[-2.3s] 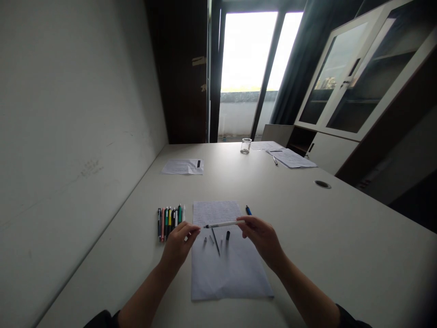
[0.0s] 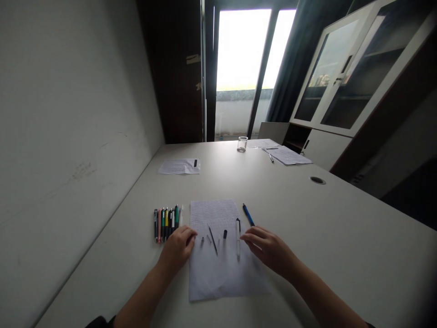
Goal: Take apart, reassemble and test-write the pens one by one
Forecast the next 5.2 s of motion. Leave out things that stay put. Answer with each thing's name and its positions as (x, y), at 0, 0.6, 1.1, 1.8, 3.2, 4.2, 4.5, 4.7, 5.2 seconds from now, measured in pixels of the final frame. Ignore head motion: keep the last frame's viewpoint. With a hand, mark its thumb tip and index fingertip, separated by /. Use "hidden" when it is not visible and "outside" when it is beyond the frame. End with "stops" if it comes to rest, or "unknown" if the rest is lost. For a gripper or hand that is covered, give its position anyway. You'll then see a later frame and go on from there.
white pen barrel with black clip: (238, 240) (238, 240) (238, 240) hidden (229, 240) (211, 236) stops
left hand: (193, 237)/(199, 238) (194, 237)/(200, 238) (194, 238)/(201, 238) (195, 240)/(202, 240) (200, 238)/(205, 234) (202, 243)/(212, 235) (204, 243)/(211, 238) stops
right hand: (247, 241)/(241, 241) (246, 242)/(240, 242) (244, 245)/(236, 244) (240, 251)/(238, 254) (241, 239)/(241, 236) (227, 237)/(222, 228) (228, 237)/(225, 235) (232, 234)/(229, 231) (233, 236)/(230, 233)

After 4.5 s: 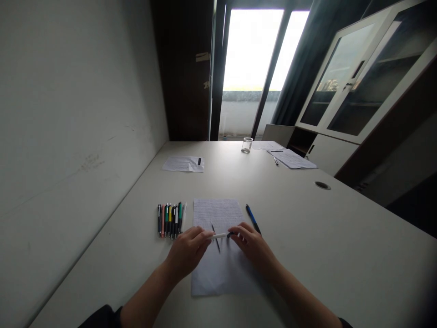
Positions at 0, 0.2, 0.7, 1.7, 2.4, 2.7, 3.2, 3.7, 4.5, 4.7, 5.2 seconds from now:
white pen barrel with black clip: (215, 236) (214, 236) (214, 236) (215, 240) (213, 243) (201, 233) (199, 231) (200, 232) (203, 236) stops
black pen grip sleeve: (229, 235) (229, 231) (229, 234) (224, 240) (221, 243) (211, 229) (209, 227) (209, 228) (213, 234) stops
small white plastic pen insert: (222, 241) (222, 241) (222, 241) (222, 241) (222, 241) (222, 241) (222, 241) (223, 238) (222, 232) stops
left hand: (209, 240)/(215, 235) (209, 240)/(213, 236) (209, 240)/(212, 237) (212, 245)/(214, 241) (212, 245)/(216, 242) (204, 235)/(208, 231) (203, 233)/(207, 228) (203, 233)/(207, 229) (205, 236)/(209, 234) stops
right hand: (232, 236)/(229, 233) (237, 233)/(233, 230) (238, 235)/(235, 232) (232, 243)/(229, 239) (229, 249)/(225, 242) (233, 239)/(229, 234) (227, 238)/(225, 234) (225, 238)/(223, 239) (226, 234)/(221, 231) (226, 235)/(223, 231) (228, 235)/(225, 232)

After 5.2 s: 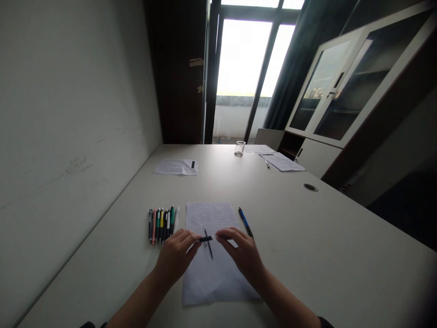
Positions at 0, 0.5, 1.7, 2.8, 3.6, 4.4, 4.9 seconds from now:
black pen grip sleeve: (206, 239) (206, 240) (200, 230) (198, 231) (198, 231) (199, 230) (201, 233)
thin dark ink refill: (209, 244) (209, 244) (209, 244) (214, 254) (216, 252) (215, 250) (226, 240)
right hand: (220, 239)/(217, 236) (220, 239)/(218, 236) (217, 249)/(210, 247) (218, 251)/(217, 256) (220, 250)/(220, 257) (218, 251)/(212, 247) (228, 241)/(224, 241)

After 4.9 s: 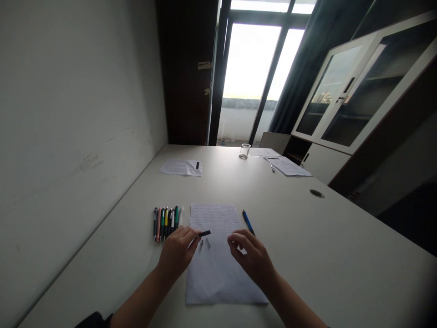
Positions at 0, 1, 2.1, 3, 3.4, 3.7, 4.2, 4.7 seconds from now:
white pen barrel with black clip: (196, 236) (196, 237) (205, 243) (197, 235) stops
black pen grip sleeve: (205, 233) (204, 234) (212, 243) (205, 232) stops
thin dark ink refill: (231, 241) (226, 231) (220, 244) hidden hidden hidden hidden hidden
small pen spring: (208, 243) (208, 243) (208, 243) (208, 243) (208, 243) (210, 240) (214, 229) (213, 231)
left hand: (197, 238)/(202, 236) (196, 238)/(200, 236) (205, 244)/(209, 242) (198, 236)/(203, 233) stops
right hand: (232, 242)/(228, 242) (240, 231)/(239, 230) (223, 244)/(222, 251) (211, 244)/(206, 237) (211, 245)/(206, 240) (212, 245)/(210, 243) (221, 228)/(220, 227) (218, 231)/(218, 230)

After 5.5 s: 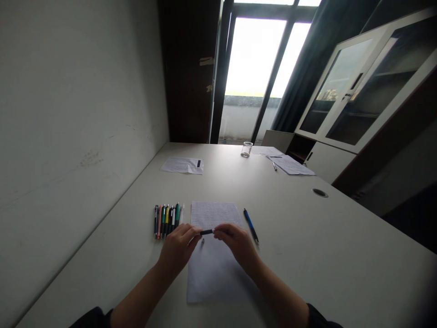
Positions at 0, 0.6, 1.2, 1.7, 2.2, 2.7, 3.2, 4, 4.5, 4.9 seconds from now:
small pen spring: (214, 231) (211, 225) (210, 222) (210, 223) (213, 229) hidden hidden hidden hidden hidden
metal pen tip cone: (203, 241) (203, 241) (204, 241) (213, 232) (218, 227) (215, 229) (215, 232) (214, 235) stops
left hand: (199, 236)/(203, 233) (197, 234)/(201, 230) (196, 232)/(201, 229) (197, 233)/(202, 229) (199, 238)/(204, 234) (199, 237)/(203, 235) (199, 237)/(204, 235) (204, 244)/(210, 234) (200, 241)/(208, 240) (205, 244)/(210, 237)
right hand: (217, 233)/(216, 231) (214, 235)/(213, 233) (209, 246)/(203, 242) (215, 233)/(212, 234) (220, 228)/(218, 226) (218, 231)/(216, 230) (216, 233)/(215, 231) (214, 237)/(212, 234) stops

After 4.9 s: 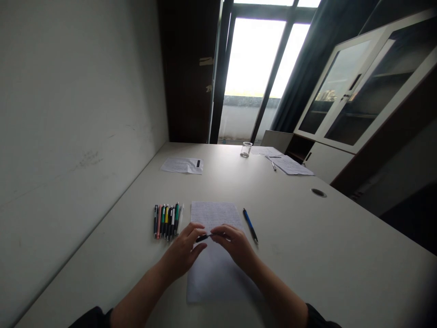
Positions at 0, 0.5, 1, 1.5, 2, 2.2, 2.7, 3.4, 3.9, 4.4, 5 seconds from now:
left hand: (204, 244)/(209, 236) (201, 242)/(210, 234) (200, 241)/(212, 235) (200, 242)/(211, 237) (200, 241)/(211, 237) (200, 241)/(212, 236) (200, 241)/(212, 236) (201, 244)/(205, 237) (202, 245)/(206, 247) (203, 247)/(207, 250) (201, 242)/(204, 245)
right hand: (213, 237)/(212, 235) (212, 237)/(211, 235) (216, 233)/(214, 233) (214, 236)/(212, 235) (215, 234)/(213, 234) (216, 235)/(213, 234) (212, 237)/(212, 236) (212, 238)/(211, 237) (211, 242)/(208, 242) (209, 241)/(214, 251) (212, 242)/(211, 240)

